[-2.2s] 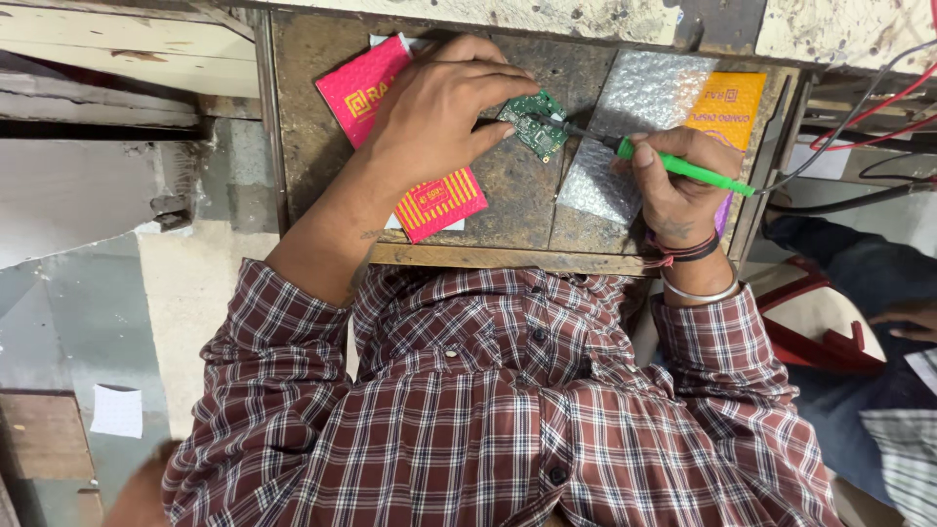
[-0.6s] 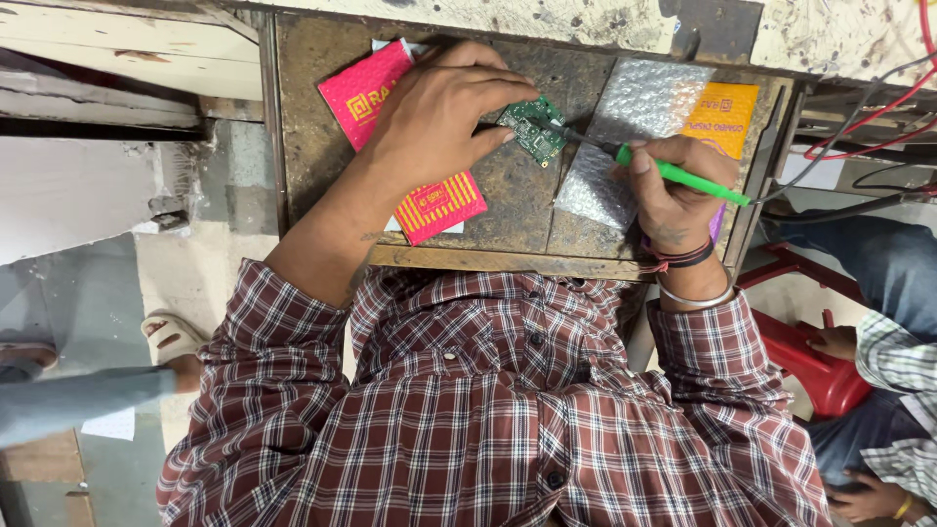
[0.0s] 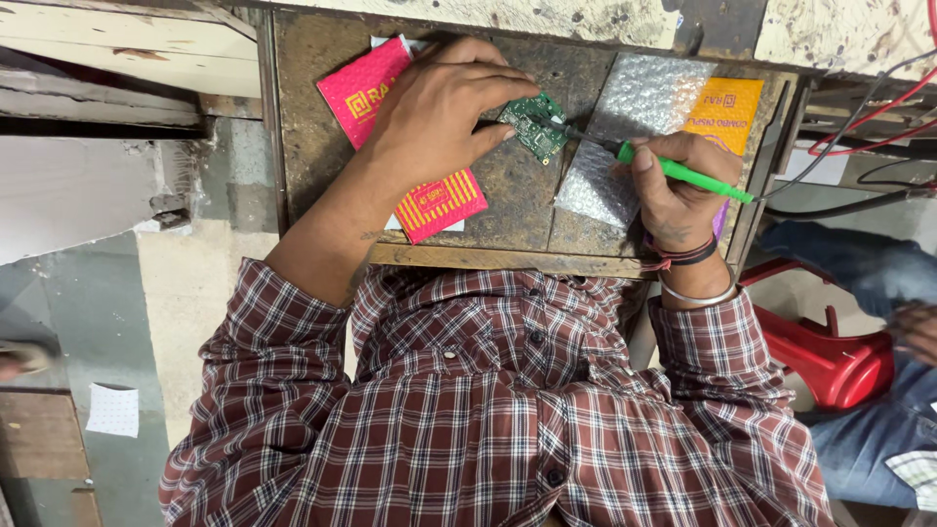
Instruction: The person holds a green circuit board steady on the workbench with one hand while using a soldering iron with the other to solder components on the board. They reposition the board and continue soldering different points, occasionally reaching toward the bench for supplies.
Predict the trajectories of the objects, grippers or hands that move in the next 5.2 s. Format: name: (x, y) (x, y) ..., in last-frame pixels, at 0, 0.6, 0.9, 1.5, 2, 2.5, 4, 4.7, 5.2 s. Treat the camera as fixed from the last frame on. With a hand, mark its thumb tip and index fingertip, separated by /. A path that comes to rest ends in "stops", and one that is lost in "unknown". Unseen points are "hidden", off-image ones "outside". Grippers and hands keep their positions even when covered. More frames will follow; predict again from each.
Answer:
green soldering iron: (654, 164) (655, 164) (652, 162) (644, 164) (649, 163) (668, 163) (662, 159) (672, 158) (673, 154)
green circuit board: (533, 127) (534, 127) (532, 127) (531, 128) (533, 126) (535, 133) (509, 143) (522, 148) (512, 155)
left hand: (506, 135)/(532, 87) (507, 134)/(533, 87) (508, 134)/(533, 88) (507, 134)/(535, 89) (507, 137)/(533, 88) (506, 148)/(526, 93) (486, 180)/(516, 96) (488, 185)/(527, 116) (485, 198)/(535, 118)
right hand: (636, 148)/(641, 154) (638, 148)/(641, 154) (638, 146)/(639, 153) (632, 150)/(633, 155) (636, 145)/(635, 155) (660, 147)/(649, 153) (654, 151)/(644, 151) (669, 144)/(656, 147) (668, 143)/(656, 145)

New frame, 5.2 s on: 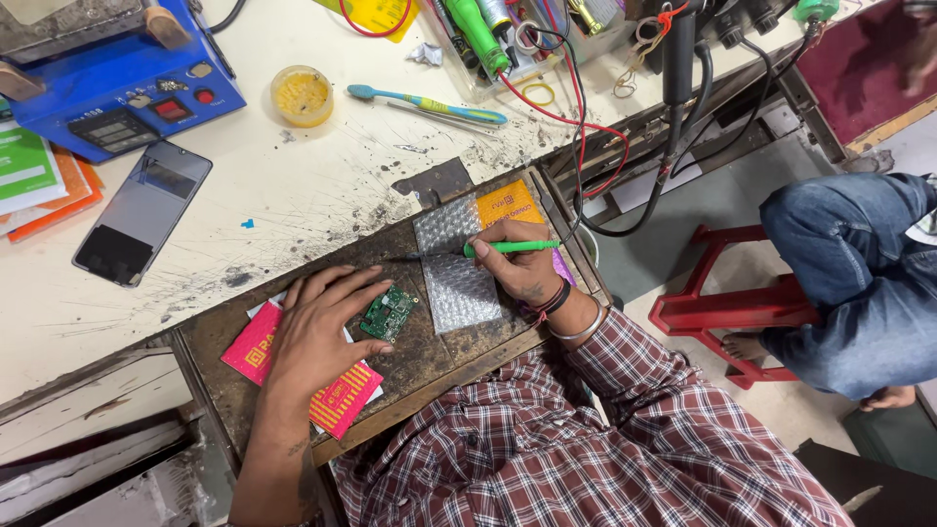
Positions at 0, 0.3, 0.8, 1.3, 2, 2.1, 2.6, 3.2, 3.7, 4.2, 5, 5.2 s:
green soldering iron: (489, 247) (489, 248) (488, 248) (495, 245) (486, 258) (486, 260) (492, 257) (490, 254) (488, 252) (479, 260) stops
green circuit board: (387, 313) (390, 312) (389, 322) (383, 312) (377, 297) stops
left hand: (387, 354)/(386, 282) (388, 353)/(390, 290) (393, 361)/(397, 297) (389, 348)/(384, 280) (385, 328)/(373, 267) (387, 326)/(373, 264) (387, 324)/(371, 264) (386, 325)/(372, 268) stops
right hand: (478, 244)/(477, 249) (477, 243)/(475, 247) (477, 243)/(476, 248) (483, 238)/(481, 243) (474, 255)/(476, 259) (472, 258)/(475, 259) (474, 256)/(480, 259) (472, 248)/(478, 250) (470, 249)/(474, 253) (466, 255)/(465, 261) (462, 263)/(461, 264) (461, 263)/(460, 263)

